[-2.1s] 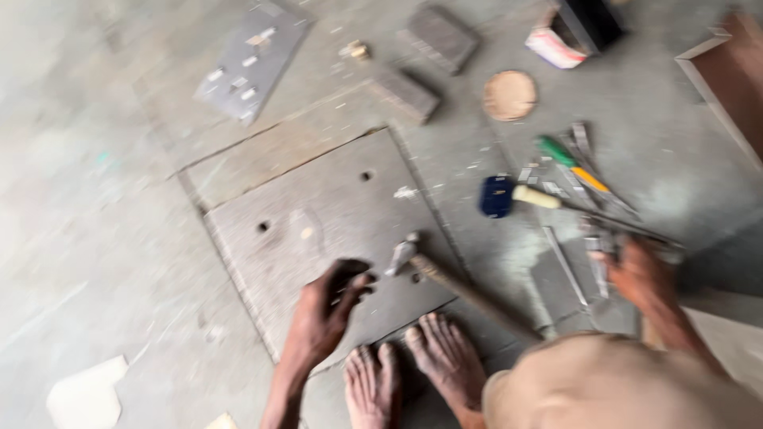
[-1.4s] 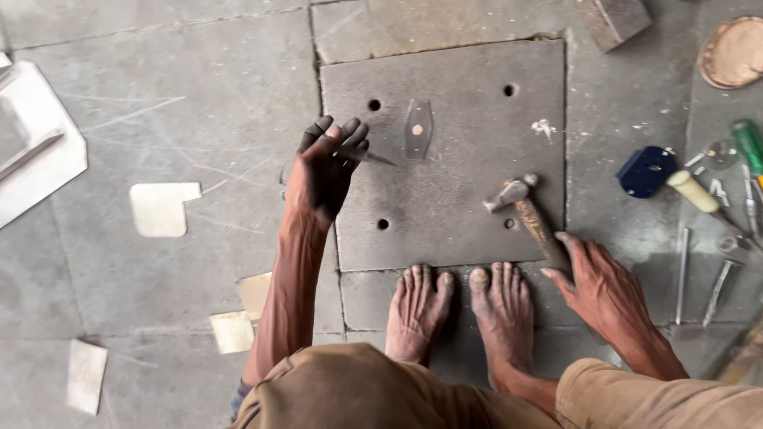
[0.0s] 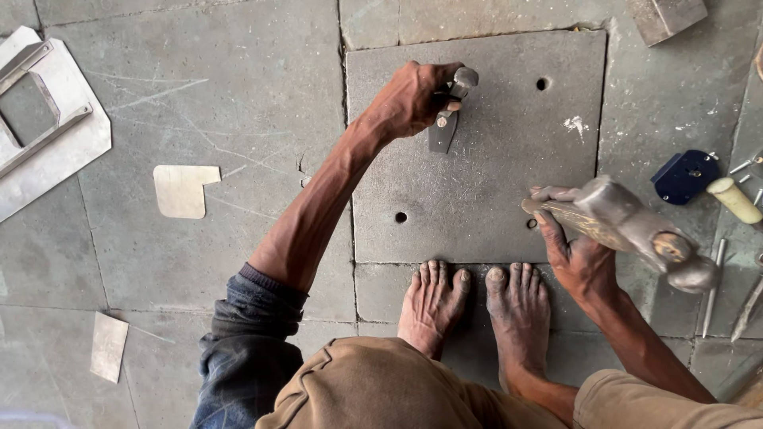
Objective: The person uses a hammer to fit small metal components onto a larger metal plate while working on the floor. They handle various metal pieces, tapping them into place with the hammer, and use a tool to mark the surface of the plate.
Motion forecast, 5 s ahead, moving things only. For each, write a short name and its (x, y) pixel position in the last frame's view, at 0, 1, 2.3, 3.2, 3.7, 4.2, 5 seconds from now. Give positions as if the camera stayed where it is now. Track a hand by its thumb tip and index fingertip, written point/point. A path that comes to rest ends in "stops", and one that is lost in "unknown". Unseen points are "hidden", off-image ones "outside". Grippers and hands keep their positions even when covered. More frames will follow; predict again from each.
ball-peen hammer with wooden handle: (608, 226) (620, 181) (533, 202) (513, 151) (570, 188) (729, 204) (637, 212)
wide flat steel chisel: (458, 89) (468, 107) (429, 91) (444, 124) (424, 89) (443, 100) (435, 105)
left hand: (454, 97)/(456, 83) (464, 107)/(463, 93) (439, 96)/(432, 75) (439, 129)/(439, 95) (437, 94)/(429, 79) (445, 103)/(439, 96) (440, 110)/(432, 85)
right hand: (537, 213)/(548, 196) (584, 212)/(585, 212) (563, 245)/(580, 214) (540, 206)/(556, 168) (579, 247)/(602, 245) (588, 201)/(605, 163) (560, 228)/(569, 212)

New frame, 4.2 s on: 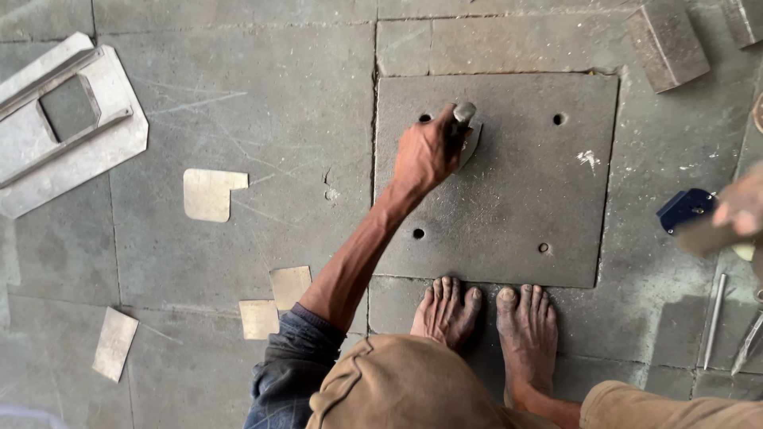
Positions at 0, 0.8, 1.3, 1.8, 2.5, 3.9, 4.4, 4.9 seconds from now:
ball-peen hammer with wooden handle: (727, 232) (640, 237) (721, 230) (594, 198) (575, 154) (596, 204) (721, 142) (577, 211)
wide flat steel chisel: (459, 124) (451, 128) (460, 134) (451, 121) (473, 139) (442, 127) (444, 124) (439, 127)
left hand: (461, 127)/(455, 120) (456, 133)/(449, 110) (460, 140)/(453, 131) (459, 130)/(451, 118) (455, 157)/(465, 136) (451, 139)/(450, 121) (453, 130)/(442, 115) (451, 138)/(448, 123)
right hand: (596, 224)/(611, 190) (568, 248)/(576, 234) (695, 233)/(679, 217) (602, 265)/(621, 260) (598, 216)/(621, 196) (604, 270)/(625, 267) (630, 254)/(644, 235) (607, 273)/(631, 251)

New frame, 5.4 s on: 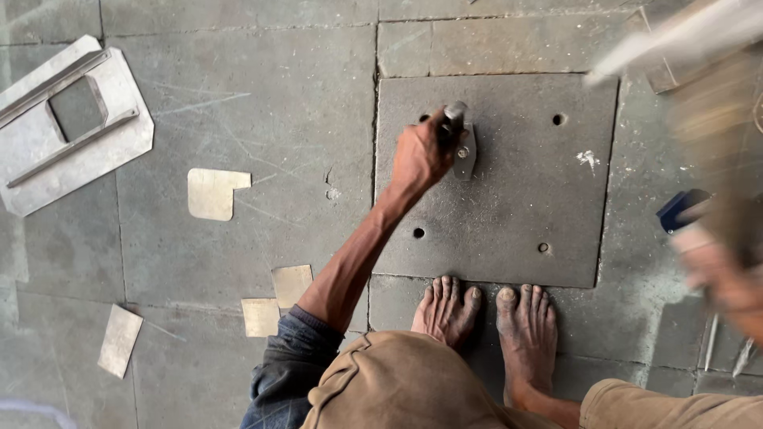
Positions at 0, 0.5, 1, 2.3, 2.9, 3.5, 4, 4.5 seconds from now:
ball-peen hammer with wooden handle: (715, 137) (583, 217) (725, 120) (554, 184) (590, 222) (616, 174) (549, 197) (727, 106)
wide flat steel chisel: (451, 123) (438, 129) (450, 131) (465, 151) (451, 122) (460, 132) (443, 142) (448, 127)
left hand: (461, 129)/(450, 109) (454, 141)/(451, 121) (456, 137)/(447, 119) (459, 154)/(459, 130) (456, 130)/(453, 112) (462, 138)/(454, 130) (455, 144)/(453, 124) (454, 133)/(446, 121)
right hand: (632, 256)/(646, 240) (611, 274)/(634, 258) (626, 249)/(647, 226) (560, 266)/(576, 246) (605, 287)/(629, 277) (609, 264)/(628, 252) (595, 247)/(621, 207) (622, 238)/(648, 219)

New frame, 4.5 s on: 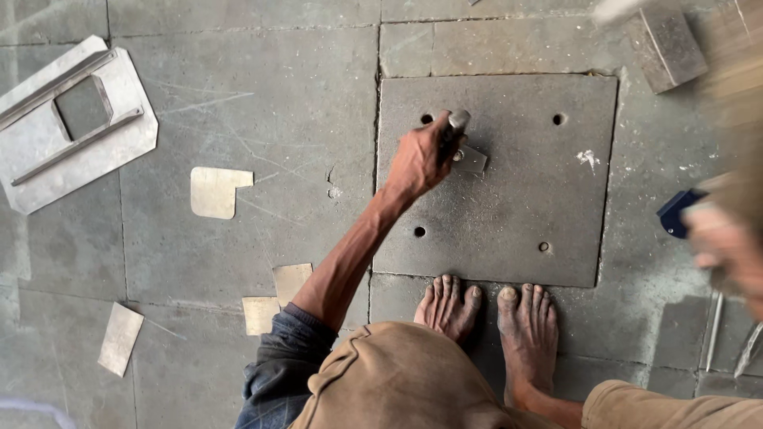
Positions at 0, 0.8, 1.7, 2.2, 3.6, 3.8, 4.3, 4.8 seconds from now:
ball-peen hammer with wooden handle: (733, 113) (580, 221) (558, 172) (541, 177) (563, 313) (563, 313) (563, 313) (561, 285)
wide flat steel chisel: (453, 131) (428, 132) (436, 155) (441, 154) (481, 263) (471, 241) (527, 149) (527, 149)
narrow steel chisel: hidden hidden hidden hidden hidden hidden (670, 321) (385, 96)
left hand: (460, 137)/(451, 125) (445, 144)/(437, 128) (450, 157)/(444, 134) (448, 162)/(442, 145) (443, 249)/(435, 219) (466, 247)/(448, 240) (528, 274)/(519, 245) (407, 104)/(403, 101)
right hand: (627, 244)/(653, 226) (606, 290)/(632, 275) (612, 233)/(639, 205) (591, 229)/(617, 217) (655, 325)/(668, 318) (653, 334)/(672, 329) (676, 330)/(674, 321) (566, 357)/(558, 334)

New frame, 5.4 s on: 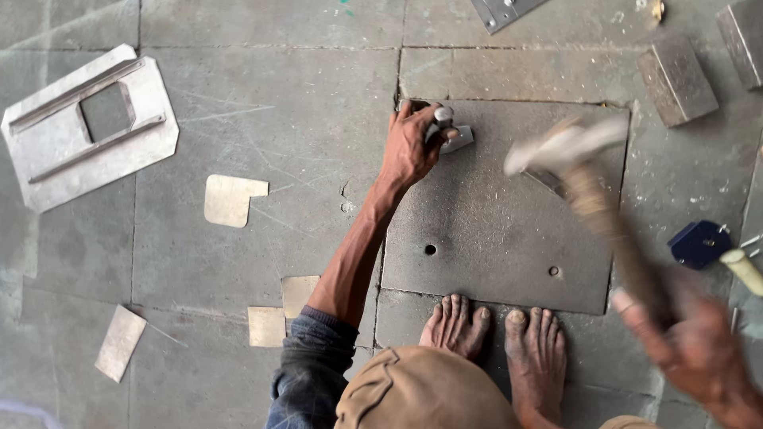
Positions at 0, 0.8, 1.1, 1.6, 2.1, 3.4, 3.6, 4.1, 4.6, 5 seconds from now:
ball-peen hammer with wooden handle: (602, 214) (557, 154) (530, 158) (535, 140) (533, 136) (558, 314) (558, 314) (558, 314) (566, 321) (585, 222)
small tapered metal piece with centre hole: (454, 139) (454, 139) (454, 139) (454, 139) (454, 139) (481, 168) (493, 196) (491, 179) (482, 162) (491, 165)
wide flat steel chisel: (546, 180) (546, 180) (546, 180) (546, 180) (546, 180) (546, 180) (546, 180) (575, 177) (622, 177) (622, 177)
narrow steel chisel: (439, 123) (438, 136) (443, 127) (438, 120) (430, 129) (489, 196) stops
left hand: (455, 131)/(447, 120) (446, 128)/(438, 106) (440, 130)/(438, 111) (446, 132)/(439, 118) (442, 134)/(430, 117) (458, 187)/(465, 199) (471, 205)/(475, 213) (464, 194)/(451, 196) (459, 215)/(452, 198) (465, 178)/(472, 156)
right hand: (623, 313)/(635, 301) (582, 202)/(609, 181) (562, 203)/(578, 188) (553, 193)/(574, 169) (571, 197)/(592, 158) (551, 241)/(553, 218) (545, 226)/(560, 190) (579, 214)/(596, 195) (573, 382)/(556, 350) (596, 293)/(617, 251)

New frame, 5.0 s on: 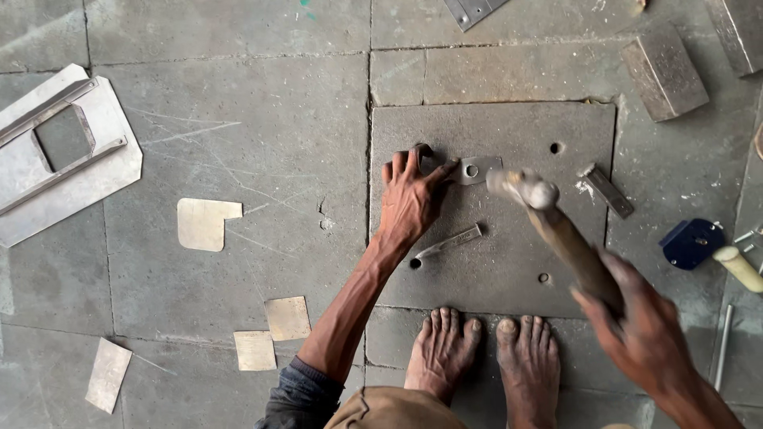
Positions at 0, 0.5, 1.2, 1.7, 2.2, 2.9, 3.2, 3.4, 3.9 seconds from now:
ball-peen hammer with wooden handle: (566, 242) (513, 194) (577, 260) (562, 227) (515, 196) (514, 181) (519, 188) (525, 195) (515, 193)
left hand: (447, 182)/(453, 158) (445, 180)/(457, 162) (445, 176)/(453, 157) (416, 200)/(443, 170) (421, 193)/(440, 163) stops
right hand: (585, 297)/(605, 254) (548, 243)/(542, 202) (595, 284)/(589, 260) (583, 274)/(598, 236) (553, 235)/(543, 198) (551, 224)/(543, 187) (556, 225)/(554, 189) (559, 234)/(552, 193) (559, 236)/(544, 202)

